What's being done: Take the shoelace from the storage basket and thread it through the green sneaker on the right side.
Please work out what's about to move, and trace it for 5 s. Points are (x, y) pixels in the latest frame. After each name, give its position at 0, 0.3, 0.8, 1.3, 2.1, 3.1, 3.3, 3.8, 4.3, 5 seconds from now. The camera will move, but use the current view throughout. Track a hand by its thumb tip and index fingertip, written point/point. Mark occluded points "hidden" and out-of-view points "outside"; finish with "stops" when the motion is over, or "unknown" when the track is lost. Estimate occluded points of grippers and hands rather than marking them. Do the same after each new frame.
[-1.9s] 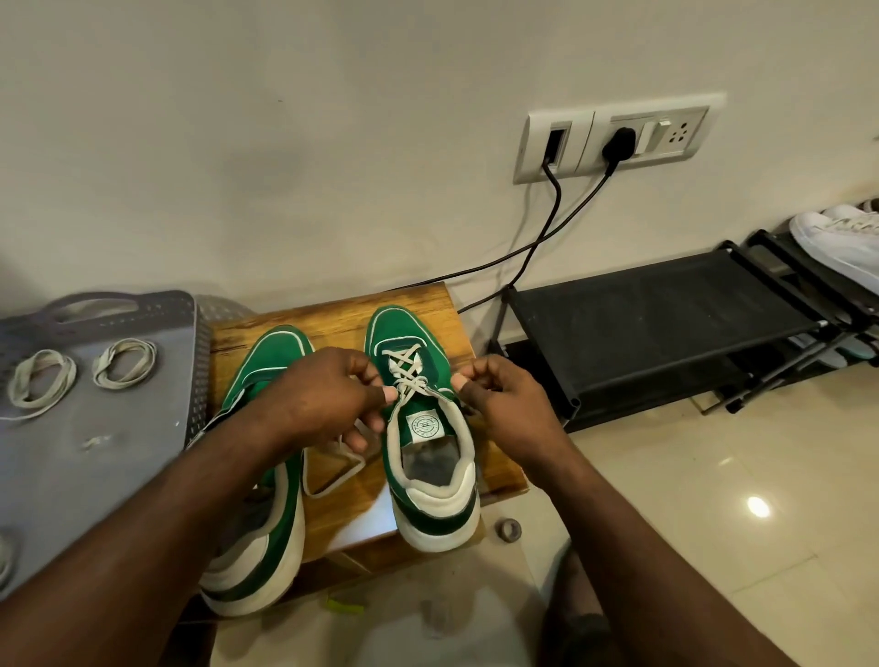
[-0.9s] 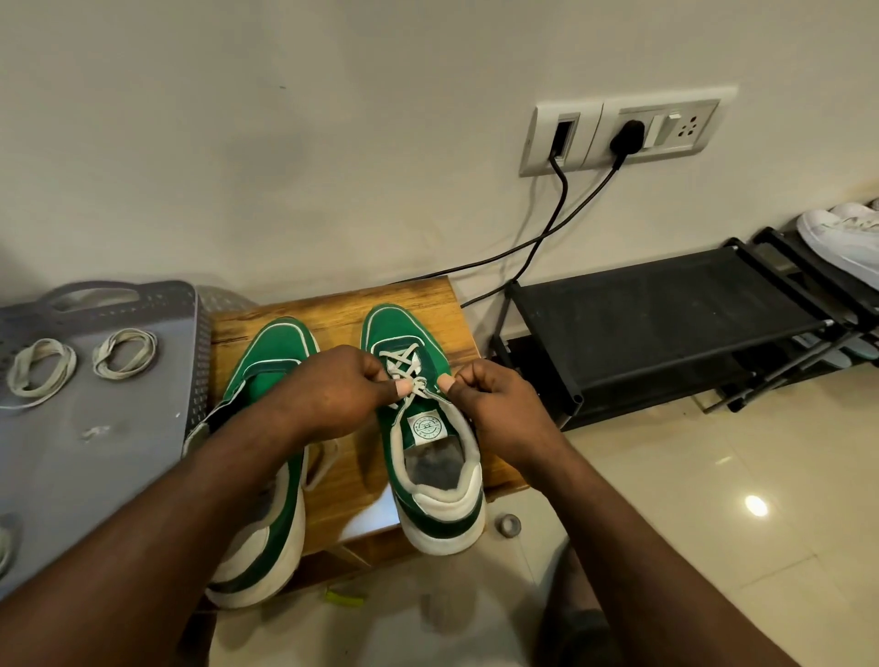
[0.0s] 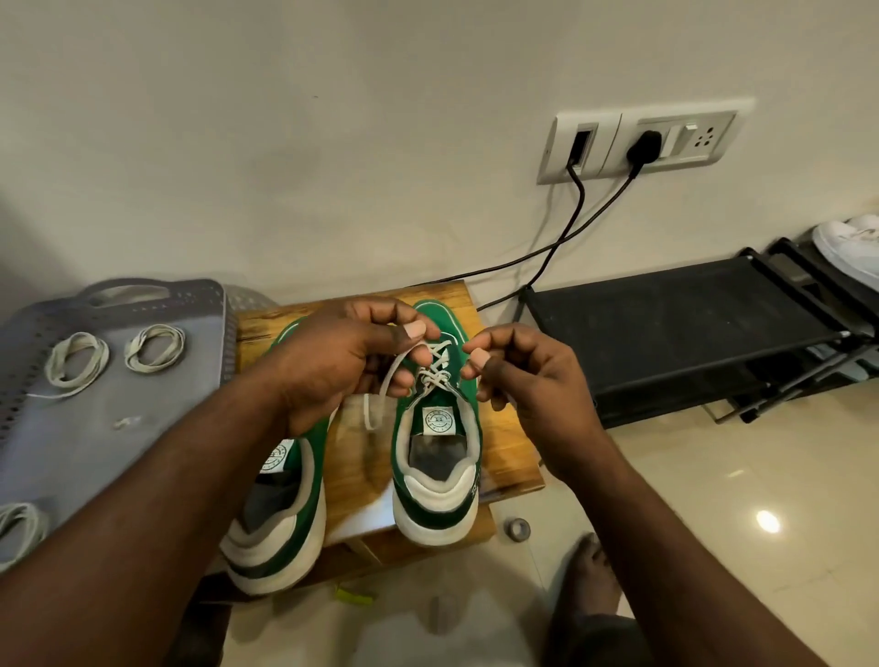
white shoelace: (433, 373) (428, 377) (415, 440) (378, 458) (367, 448) (390, 409) (403, 388) (428, 386) (433, 393) (439, 372)
left hand: (417, 333)/(435, 338) (382, 263)/(430, 268) outside unknown
right hand: (483, 356)/(471, 349) (502, 293)/(470, 301) (591, 57)/outside outside outside/(373, 5) (439, 289)/(425, 239) (477, 338)/(462, 331) (543, 355)/(515, 343) (544, 368)/(537, 361) (484, 397)/(482, 388)

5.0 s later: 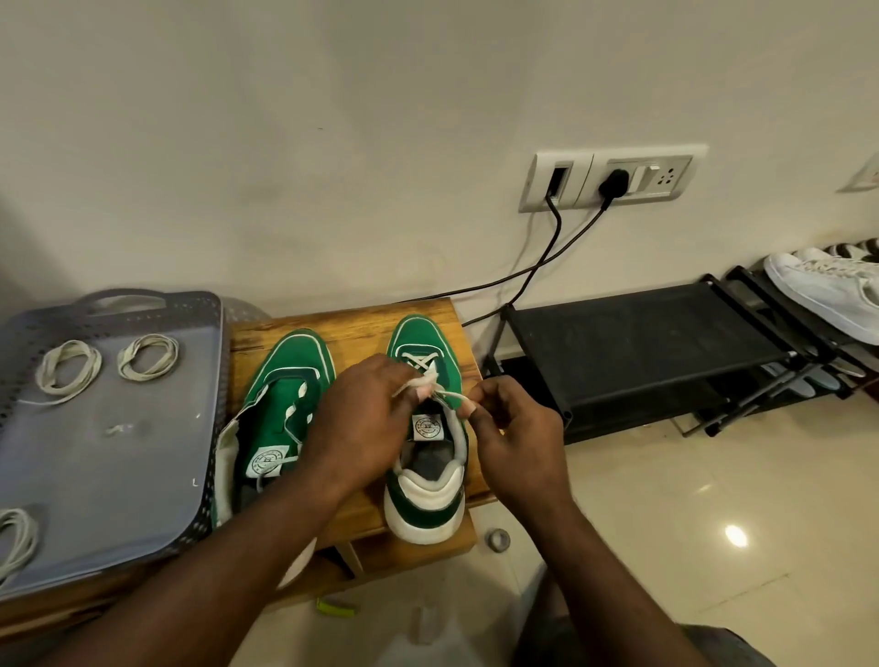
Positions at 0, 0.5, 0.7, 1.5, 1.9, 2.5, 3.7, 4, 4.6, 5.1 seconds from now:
white shoelace: (429, 382) (426, 389) (428, 386) (425, 382) (425, 386) (426, 391) (429, 410) (428, 409) (443, 391) (436, 374)
left hand: (424, 382)/(425, 373) (414, 387)/(420, 383) (420, 387)/(425, 381) (416, 389)/(416, 393) (403, 386)/(407, 391) (399, 374)/(414, 388) (421, 373)/(433, 355) (413, 378)/(419, 359) (436, 378)/(442, 366) (432, 365)/(426, 367)
right hand: (469, 406)/(468, 397) (470, 400)/(465, 388) (454, 399)/(457, 398) (434, 394)/(444, 390) (443, 403)/(450, 401) (467, 390)/(454, 398) (463, 365)/(447, 358) (476, 364)/(460, 361) (454, 372)/(456, 359) (437, 383)/(454, 351)

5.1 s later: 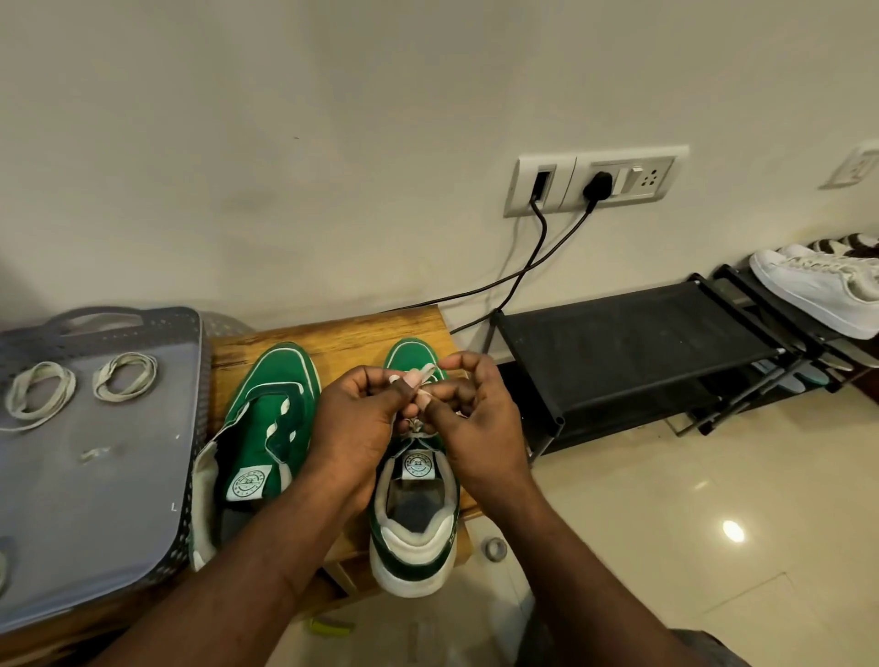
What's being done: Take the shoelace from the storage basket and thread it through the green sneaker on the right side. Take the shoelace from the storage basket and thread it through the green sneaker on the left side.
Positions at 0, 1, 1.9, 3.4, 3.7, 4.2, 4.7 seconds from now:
green sneaker: (418, 468) (418, 468) (418, 468) (403, 433) (385, 387) (431, 414) (431, 414)
white shoelace: (420, 388) (415, 410) (422, 429) (400, 390) stops
left hand: (417, 376)/(412, 379) (410, 376)/(404, 387) (373, 393)/(354, 390) (393, 436)/(389, 394) (338, 433)/(350, 411) (141, 473)/(158, 462) (4, 580)/(1, 546)
right hand: (423, 395)/(439, 362) (417, 399)/(422, 387) (494, 415)/(487, 422) (412, 448)/(414, 410) (348, 447)/(339, 417) (136, 465)/(140, 454) (53, 537)/(48, 530)

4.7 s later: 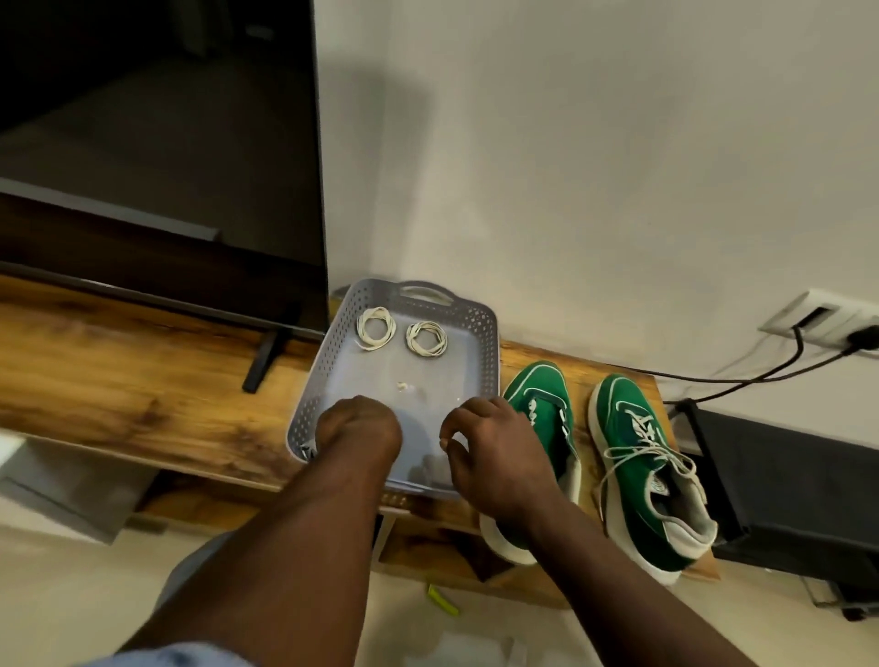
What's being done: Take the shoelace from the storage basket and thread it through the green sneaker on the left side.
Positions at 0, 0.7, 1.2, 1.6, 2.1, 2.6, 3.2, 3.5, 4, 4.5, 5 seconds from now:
green sneaker: (547, 447) (547, 447) (547, 447) (547, 447) (547, 447) (547, 447) (547, 447) (547, 447) (547, 447) (547, 447) (553, 483)
white shoelace: (309, 451) (571, 437) (577, 444) (593, 436) (608, 440) (585, 426) (621, 391) (613, 396) (634, 409) (630, 374) (572, 379)
left hand: (364, 449)/(352, 424) (561, 426)/(582, 405) (568, 446)/(585, 438) (579, 436)/(596, 430) (632, 410)/(631, 416) (588, 365)/(597, 353) (618, 345)/(614, 339) (574, 378)/(546, 304) (606, 389)/(617, 395) (603, 347)/(607, 316) (570, 440)/(577, 431)
right hand: (451, 442)/(438, 434) (566, 453)/(594, 385) (598, 492)/(588, 440) (601, 479)/(598, 430) (621, 445)/(626, 414) (657, 430)/(653, 424) (613, 444)/(615, 447) (685, 425)/(685, 414) (652, 436)/(646, 417) (681, 420)/(643, 432) (669, 420)/(641, 412)

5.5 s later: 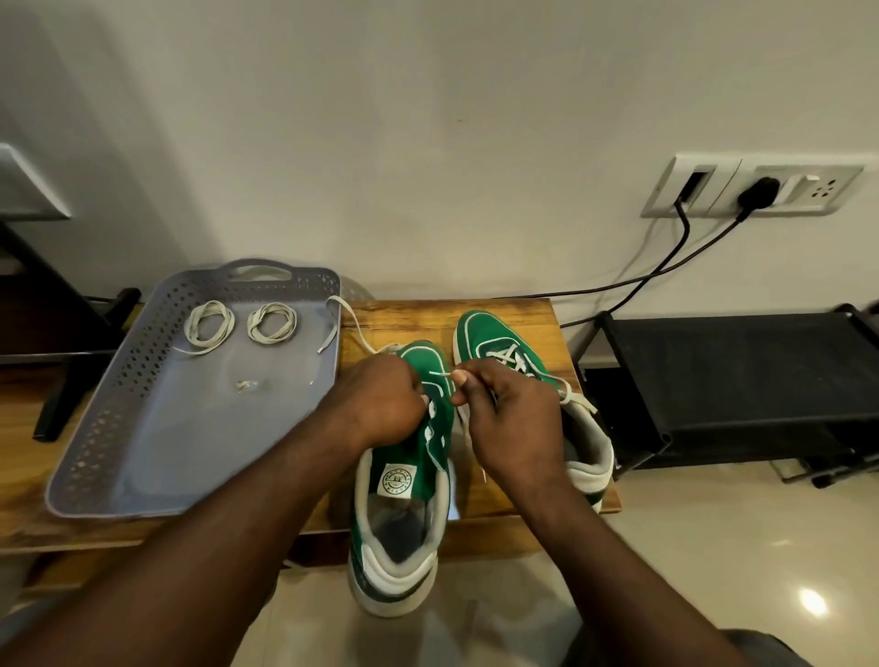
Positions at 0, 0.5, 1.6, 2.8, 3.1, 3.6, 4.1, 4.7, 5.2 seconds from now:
green sneaker: (401, 477) (403, 486) (394, 495) (408, 499) stops
white shoelace: (374, 348) (379, 358) (382, 359) (384, 358) (381, 357) (383, 356) (382, 356) (381, 359) (394, 382)
left hand: (424, 395)/(419, 410) (428, 411)/(425, 422) (425, 421)/(426, 427) (419, 405)/(416, 418) (419, 405)/(416, 422) (427, 405)/(426, 422) (416, 412)/(418, 425) (423, 411)/(425, 426) (373, 382)/(373, 389)
right hand: (462, 373)/(454, 368) (452, 402)/(445, 386) (440, 409)/(445, 392) (416, 443)/(441, 409) (415, 442)/(440, 404) (456, 423)/(445, 403) (443, 421)/(447, 393) (445, 425)/(441, 408) (442, 424)/(446, 382)

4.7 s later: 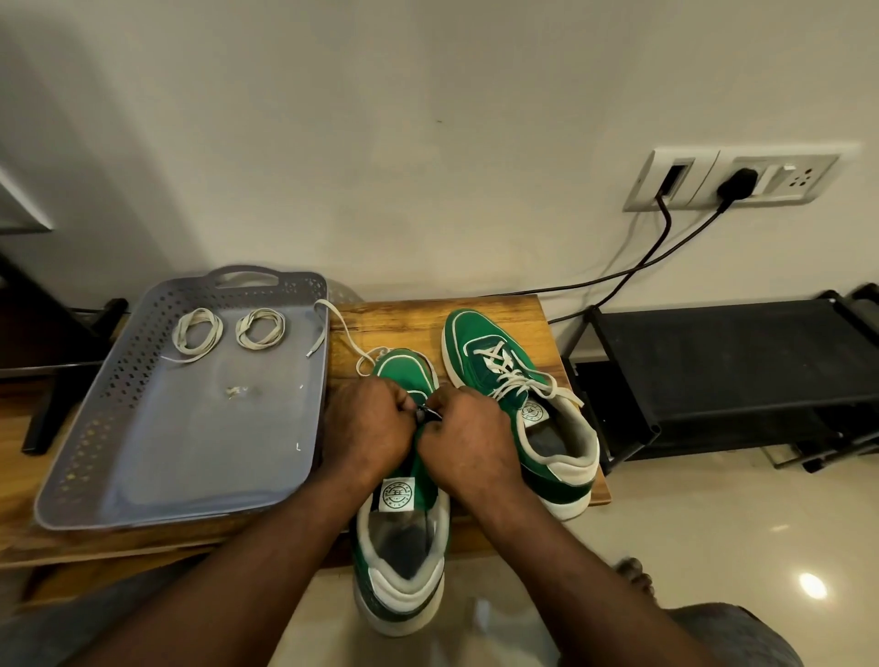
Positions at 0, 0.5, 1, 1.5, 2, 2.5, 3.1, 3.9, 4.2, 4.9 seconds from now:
white shoelace: (368, 358) (381, 380) (385, 383) (357, 371) (371, 350) (379, 368) (400, 363) (386, 377) (391, 380) (362, 355)
left hand: (412, 408)/(414, 423) (360, 381)/(361, 387) (371, 380)/(375, 376) (291, 329)/(310, 326) (398, 402)/(396, 389) (345, 339)/(344, 340) (373, 367)/(393, 353) (366, 382)/(382, 367) (351, 378)/(360, 372) (382, 415)/(372, 410)
right hand: (433, 420)/(430, 404) (430, 420)/(433, 378) (406, 410)/(403, 387) (426, 412)/(423, 390) (422, 409)/(423, 389) (426, 411)/(428, 385) (413, 370)/(411, 373) (395, 387)/(395, 348) (408, 385)/(395, 366) (393, 399)/(390, 391)

